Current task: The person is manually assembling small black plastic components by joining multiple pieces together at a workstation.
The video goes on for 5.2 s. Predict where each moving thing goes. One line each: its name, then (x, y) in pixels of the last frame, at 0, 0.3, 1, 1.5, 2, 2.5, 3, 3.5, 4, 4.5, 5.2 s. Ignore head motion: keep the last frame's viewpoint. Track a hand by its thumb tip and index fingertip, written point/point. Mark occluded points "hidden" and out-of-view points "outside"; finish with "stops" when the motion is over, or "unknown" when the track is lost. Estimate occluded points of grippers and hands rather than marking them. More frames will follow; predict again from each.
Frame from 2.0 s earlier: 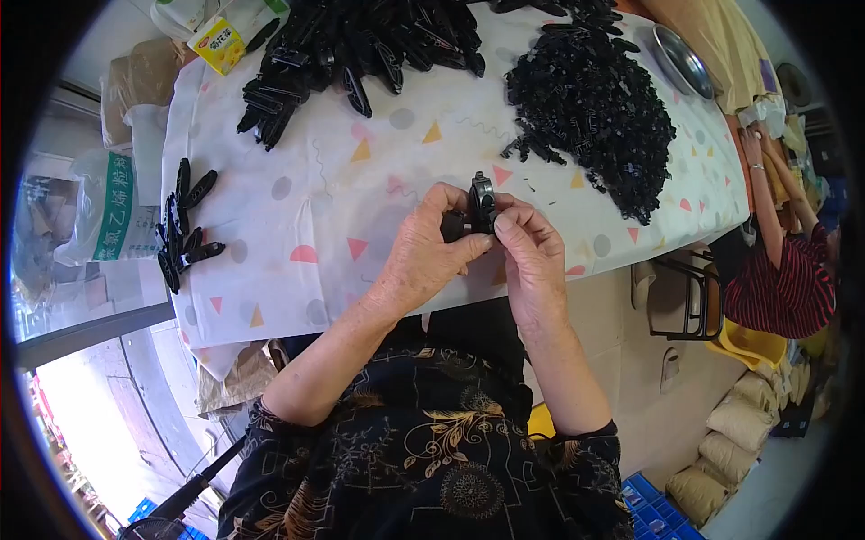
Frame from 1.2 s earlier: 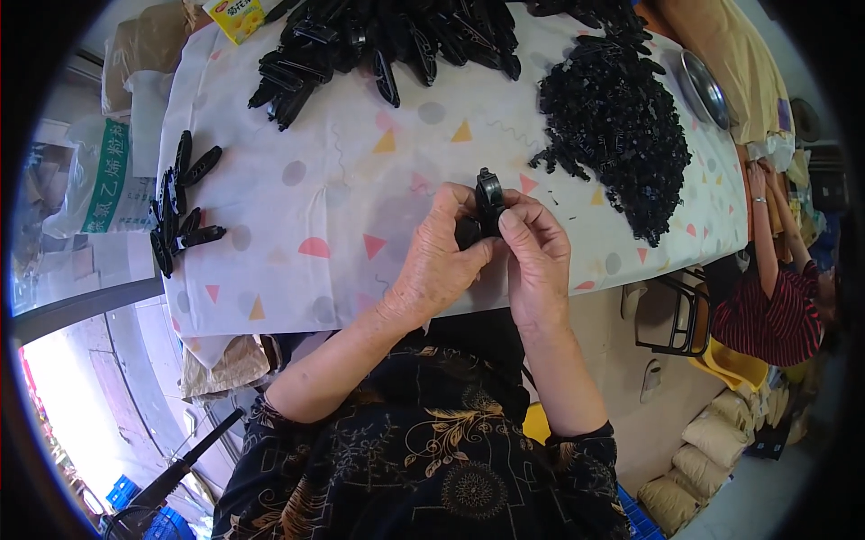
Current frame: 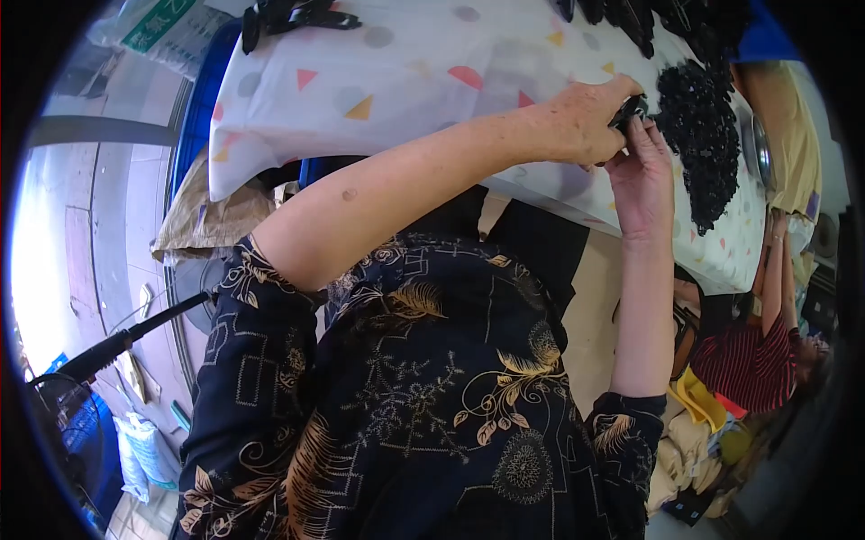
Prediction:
black oblong plastic assembly: (629, 112) (558, 53) (532, 44) (541, 45) (533, 37) (528, 30) (518, 24) (515, 23) (521, 27) (511, 34) (486, 30)
left hand: (616, 141)/(632, 99) (544, 72)/(551, 41) (522, 56)/(519, 39) (528, 56)/(525, 37) (524, 46)/(516, 27) (523, 42)/(511, 25) (512, 35)/(503, 22) (509, 33)/(501, 20) (517, 39)/(506, 24) (506, 42)/(501, 24) (479, 37)/(478, 23)
right hand: (637, 120)/(627, 113) (515, 267)/(498, 255) (571, 269)/(579, 263) (560, 254)/(569, 252) (557, 242)/(570, 256) (549, 233)/(562, 245) (524, 217)/(539, 221) (530, 228)/(544, 229) (537, 231)/(549, 231) (524, 240)/(540, 227) (496, 239)/(511, 236)

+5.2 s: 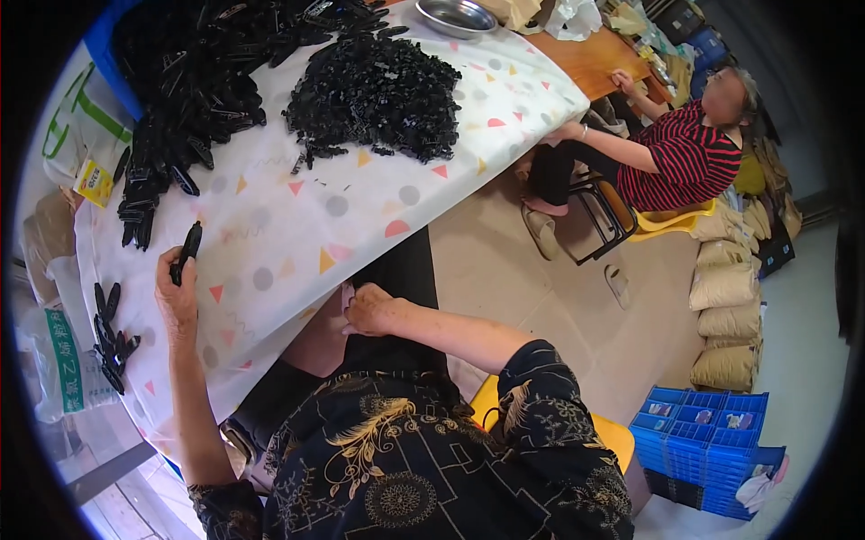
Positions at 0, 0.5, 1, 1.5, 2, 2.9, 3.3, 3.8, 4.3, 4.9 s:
black oblong plastic assembly: (188, 250) (189, 254) (203, 256) (152, 304) (119, 291) hidden hidden hidden hidden hidden
bunch of black oblong plastic assemblies: (111, 337) (111, 337) (111, 337) (111, 337) (101, 358) hidden hidden hidden hidden hidden
left hand: (188, 260)/(181, 251) (188, 267)/(180, 257) (204, 270)/(193, 260) (160, 319)/(149, 311) (124, 294)/(116, 290) (274, 347)/(270, 334) (277, 350)/(278, 343) (286, 379)/(274, 372) (289, 360)/(274, 354) (295, 365)/(281, 356)
right hand: (349, 338)/(363, 320) (349, 335)/(369, 318) (358, 326)/(344, 295) (347, 314)/(333, 300) (355, 305)/(340, 291) (324, 275)/(321, 266) (310, 284)/(309, 290) (320, 286)/(319, 269) (270, 349)/(267, 330) (253, 338)/(251, 329)

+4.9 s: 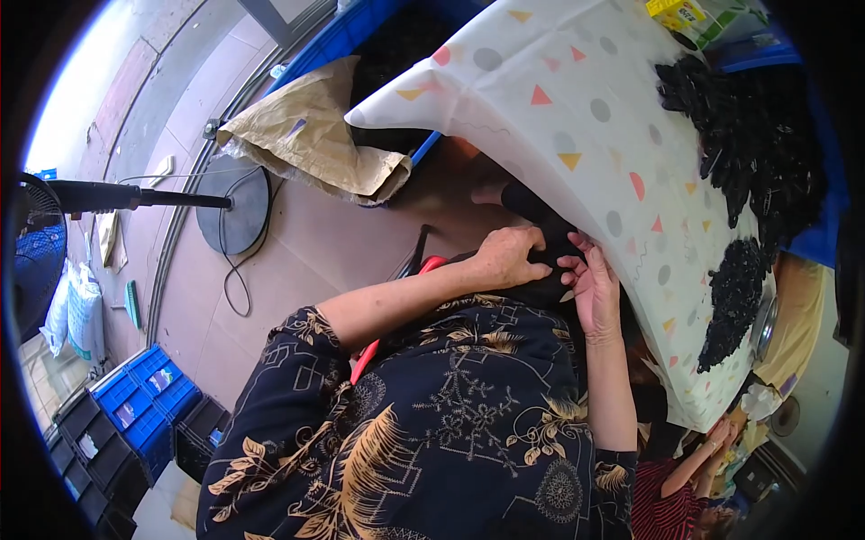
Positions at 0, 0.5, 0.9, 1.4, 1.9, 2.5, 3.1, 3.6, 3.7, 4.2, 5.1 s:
left hand: (543, 274)/(535, 246) (533, 240)/(531, 232) (503, 220)/(522, 208) (452, 179)/(455, 164) (456, 173)/(453, 157) (462, 162)/(463, 150) (450, 175)/(451, 166) (451, 182)/(450, 173) (454, 180)/(452, 172) (454, 172)/(452, 162) (685, 154)/(705, 168)
right hand: (595, 247)/(585, 228) (606, 281)/(605, 273) (600, 335)/(592, 327) (587, 320)/(571, 309) (537, 290)/(541, 275) (592, 289)/(590, 270) (596, 296)/(581, 277) (600, 265)/(585, 242) (601, 261)/(583, 235) (598, 258)/(588, 237) (606, 367)/(596, 366)

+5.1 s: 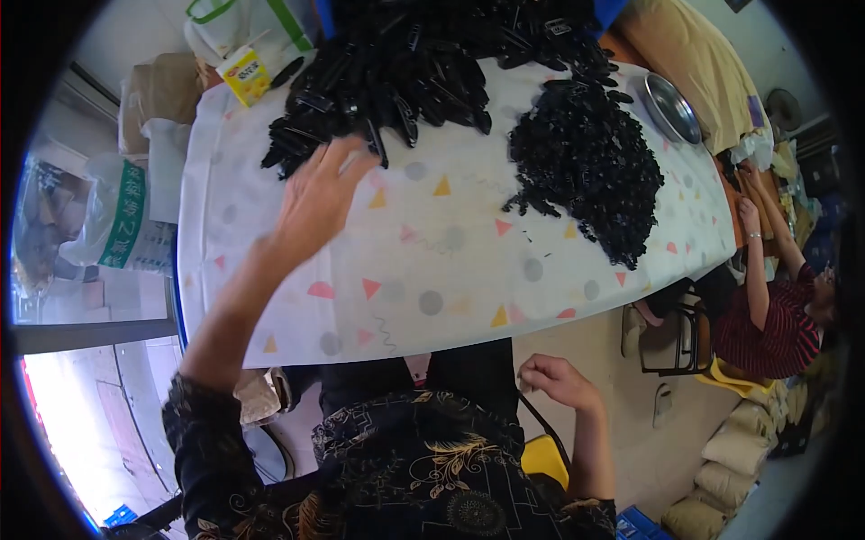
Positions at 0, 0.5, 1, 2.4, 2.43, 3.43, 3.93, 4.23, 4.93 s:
black oblong plastic shell: (376, 143) (389, 168) (425, 247) (522, 340) (522, 343) (502, 345) (503, 304) (502, 280) (460, 292)
small black plastic clip: hidden hidden (472, 247) (533, 324) (534, 326) (507, 327) hidden hidden hidden
left hand: (342, 191)/(368, 170) (380, 174)/(387, 159) (416, 241)/(433, 228) (517, 326)/(531, 319) (518, 328)/(531, 321) (501, 363)/(509, 319) (503, 332)/(503, 258) (503, 304)/(516, 251) (401, 139)/(383, 113)
right hand: (527, 365)/(524, 368) (531, 211)/(523, 200) (490, 254)/(487, 245) (542, 339)/(541, 337) (540, 342)/(539, 340) (517, 348)/(526, 323) (501, 315)/(509, 274) (505, 290)/(510, 257) (532, 220)/(533, 212)

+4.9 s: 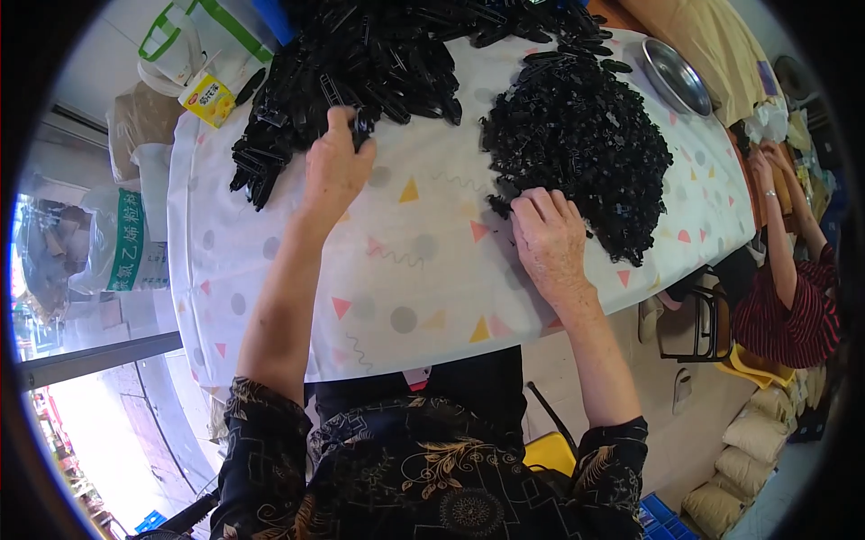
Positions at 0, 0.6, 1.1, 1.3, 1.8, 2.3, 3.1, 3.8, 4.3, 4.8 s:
black oblong plastic shell: (430, 310) (389, 325) (415, 289) (418, 286) (429, 303) (426, 295) (435, 295) (279, 270) stops
black oblong plastic shell: (359, 128) (410, 264) (427, 269) (437, 262) (451, 284) (451, 269) (463, 267) (331, 279) stops
black oblong plastic shell: hidden hidden hidden hidden hidden hidden hidden hidden (250, 161) (402, 278)
small black plastic clip: (501, 207) (512, 205) (454, 261) (466, 266) (464, 267) hidden hidden hidden hidden hidden
small black plastic clip: hidden (495, 205) (495, 205) (495, 205) (495, 205) (495, 205) (495, 205) (498, 208) (497, 239) (453, 271)
left hand: (371, 140)/(348, 116) (425, 265)/(424, 246) (452, 285)/(431, 238) (448, 288)/(433, 242) (452, 312)/(455, 266) (459, 296)/(451, 265) (461, 300)/(458, 238) (281, 191)/(287, 166) (251, 176)/(247, 158) (402, 280)/(416, 260)
right hand: (520, 216)/(519, 208) (515, 203)/(516, 202) (458, 271)/(460, 269) (475, 273)/(480, 271) (479, 296)/(475, 290) (475, 278)/(471, 250) (463, 281)/(465, 262) (511, 213)/(514, 204) (515, 228)/(510, 223) (467, 275)/(468, 269)

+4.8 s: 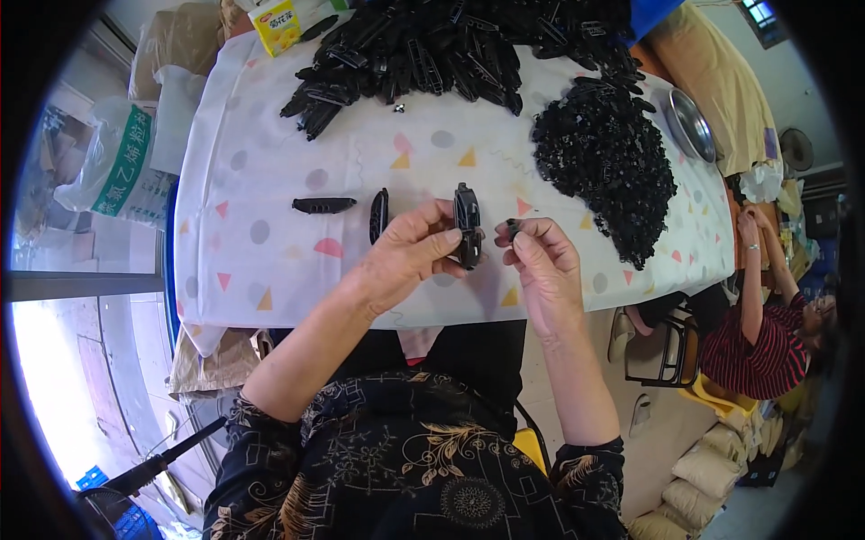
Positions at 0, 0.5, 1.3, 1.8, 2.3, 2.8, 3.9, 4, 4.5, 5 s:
black oblong plastic shell: (466, 225) (487, 245) (492, 244) (516, 247) hidden hidden (279, 171) stops
black oblong plastic shell: hidden hidden hidden hidden hidden (334, 98) (519, 233) (519, 232) (518, 236) (514, 238)
small black plastic clip: (512, 229) (497, 266) (501, 233) hidden hidden hidden hidden hidden hidden hidden
small black plastic clip: hidden hidden hidden hidden hidden (604, 223) (542, 251) (540, 251) (523, 240) (517, 236)
left hand: (457, 232)/(470, 218) (477, 246)/(493, 232) (491, 274)/(496, 225) (507, 268)/(526, 222) (318, 193)/(326, 179) (320, 99)/(332, 86) (525, 262)/(516, 224) (524, 261)/(514, 223) (519, 261)/(507, 217) (514, 266)/(508, 218)
right hand: (519, 237)/(518, 234) (511, 273)/(513, 265) (497, 257)/(500, 218) (514, 259)/(520, 236) (597, 239)/(604, 227) (605, 226)/(612, 217) (547, 259)/(546, 253) (545, 258)/(544, 254) (532, 252)/(529, 252) (527, 254)/(528, 254)

